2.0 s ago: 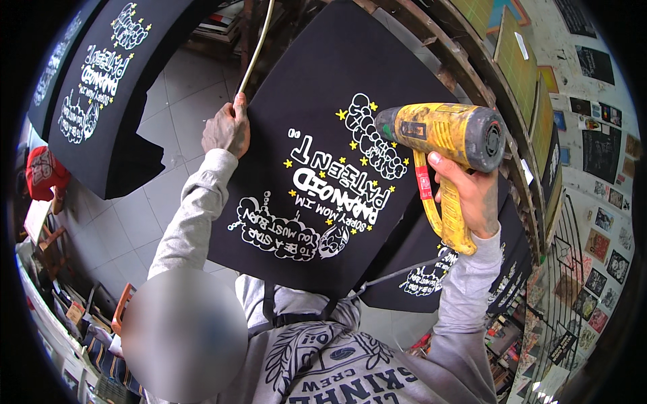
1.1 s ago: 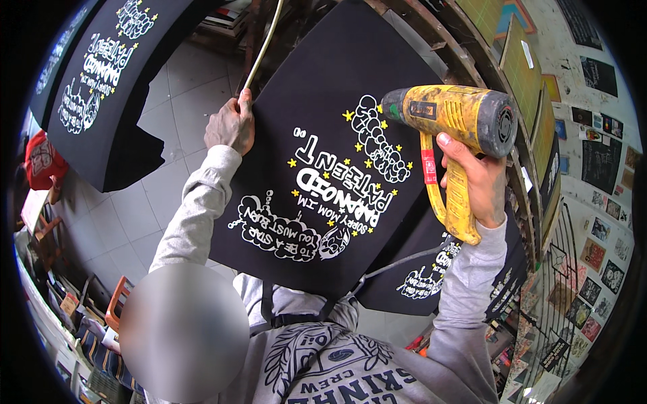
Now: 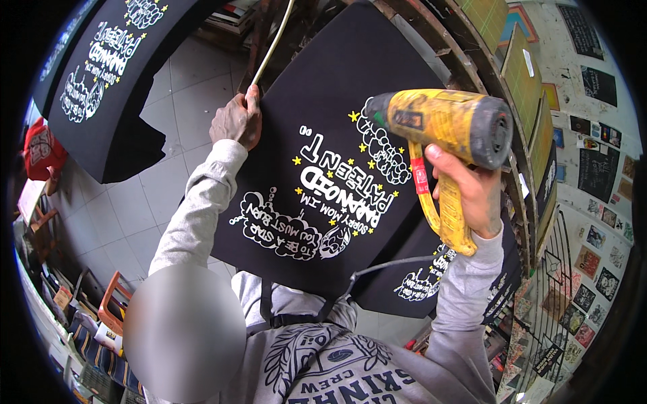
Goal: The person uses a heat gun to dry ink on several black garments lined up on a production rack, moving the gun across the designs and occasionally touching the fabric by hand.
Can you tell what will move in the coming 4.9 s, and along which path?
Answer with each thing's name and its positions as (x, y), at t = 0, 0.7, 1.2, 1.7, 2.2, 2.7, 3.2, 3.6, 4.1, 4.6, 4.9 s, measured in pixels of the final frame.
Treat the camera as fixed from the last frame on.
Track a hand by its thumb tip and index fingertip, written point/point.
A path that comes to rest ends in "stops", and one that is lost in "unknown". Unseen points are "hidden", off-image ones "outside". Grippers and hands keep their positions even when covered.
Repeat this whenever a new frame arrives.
yellow heat gun: (443, 126) (426, 128) (451, 169) (329, 287) (64, 141) (82, 91) (78, 90) (78, 90) (77, 94) (78, 99) (72, 104)
cream power cable: (276, 42) (276, 42) (282, 15) hidden hidden hidden hidden outside outside hidden hidden
left hand: (254, 84)/(247, 106) (257, 84)/(250, 111) (255, 90)/(249, 109) (54, 239)/(70, 236) unknown
right hand: (434, 152)/(437, 131) (416, 156)/(422, 127) (457, 187)/(450, 183) (343, 336)/(317, 287) (59, 166)/(75, 147) (71, 111)/(89, 90) (68, 106)/(82, 92) (67, 104)/(84, 90) (66, 108)/(81, 96) (65, 114)/(84, 100) (61, 115)/(79, 102)

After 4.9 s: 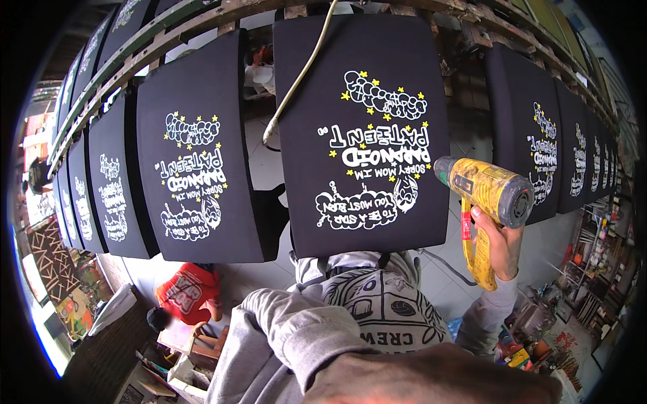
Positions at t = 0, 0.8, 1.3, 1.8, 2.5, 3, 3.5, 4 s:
yellow heat gun: (485, 195) (485, 197) (480, 191) (478, 190) (479, 192) (467, 201) stops
left hand: outside (296, 193)/(300, 191) (325, 227)/(324, 198) (334, 235)/(335, 202) (358, 194)/(358, 159) (362, 192)/(362, 156) stops
right hand: (479, 209)/(484, 191) (476, 215)/(482, 195) (470, 209)/(477, 190) (466, 208)/(472, 191) (470, 208)/(477, 190) (455, 217)/(462, 198) (454, 221)/(461, 204) (452, 221)/(460, 203)

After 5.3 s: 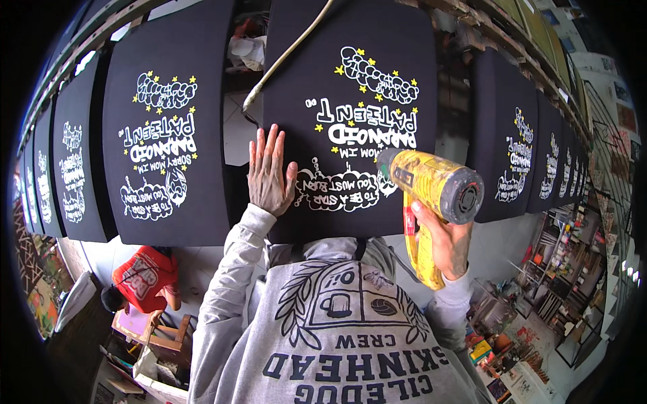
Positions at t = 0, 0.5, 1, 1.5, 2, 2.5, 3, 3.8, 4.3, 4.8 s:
yellow heat gun: (431, 188) (430, 191) (430, 190) (391, 186) (382, 182) (383, 179) (369, 158) (366, 148) (407, 146) (405, 139)
right hand: (416, 208)/(426, 188) (417, 205)/(427, 188) (422, 200)/(430, 191) (380, 206)/(390, 194) (366, 204)/(381, 185) (363, 203)/(381, 183) (350, 185)/(369, 161) (347, 174)/(365, 148) (392, 162)/(405, 148) (389, 158)/(402, 142)

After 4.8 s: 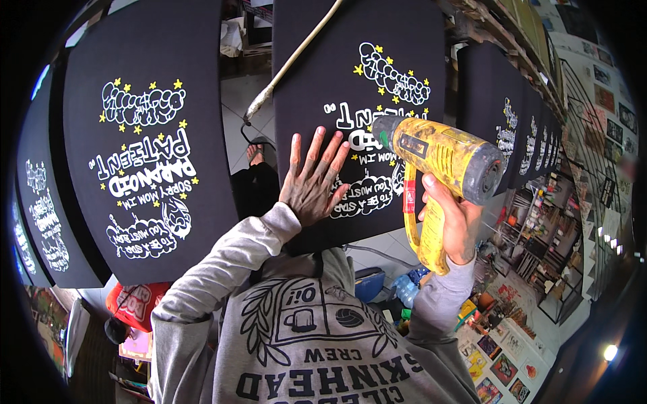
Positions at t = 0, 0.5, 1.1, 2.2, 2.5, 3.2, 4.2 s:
yellow heat gun: (441, 160) (440, 163) (454, 136) (462, 109) (455, 106) (467, 119) (475, 130)
right hand: (428, 180)/(435, 160) (430, 183)/(436, 163) (446, 152)/(451, 138) (454, 132)/(455, 109) (454, 129)/(453, 104) (460, 141)/(462, 117) (468, 148)/(469, 130)

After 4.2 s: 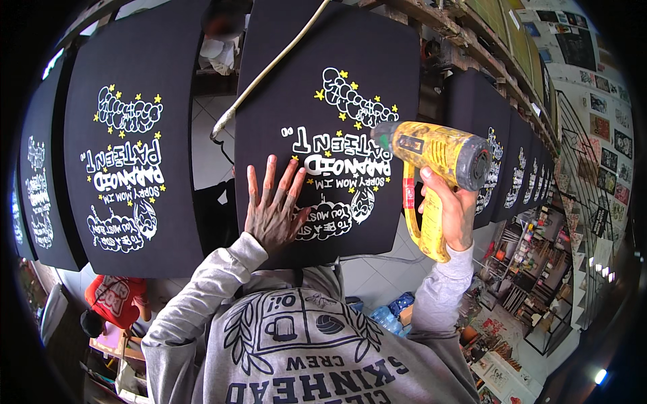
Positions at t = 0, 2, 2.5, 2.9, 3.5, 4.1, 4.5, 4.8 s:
yellow heat gun: (435, 156) (449, 164) (453, 163) (455, 162) (460, 131) (458, 125) stops
right hand: (425, 174)/(430, 156) (446, 175)/(447, 166) (445, 176)/(448, 166) (448, 174)/(449, 167) (454, 146)/(456, 136) (456, 137)/(456, 132) stops

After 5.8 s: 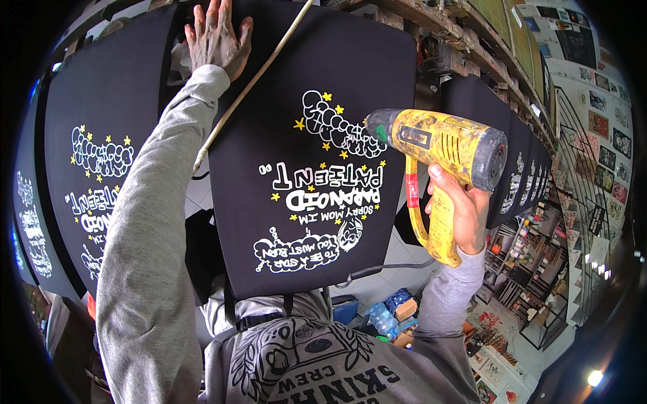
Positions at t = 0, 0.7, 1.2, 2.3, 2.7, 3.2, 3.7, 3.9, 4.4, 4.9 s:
yellow heat gun: (439, 148) (439, 145) (420, 137) (406, 118) (403, 111) (410, 111) (374, 148) stops
right hand: (433, 170)/(439, 150) (430, 167)/(435, 149) (410, 165)/(415, 139) (398, 146)/(405, 114) (396, 141)/(402, 110) (396, 144)/(404, 111) (362, 188)/(368, 156) stops

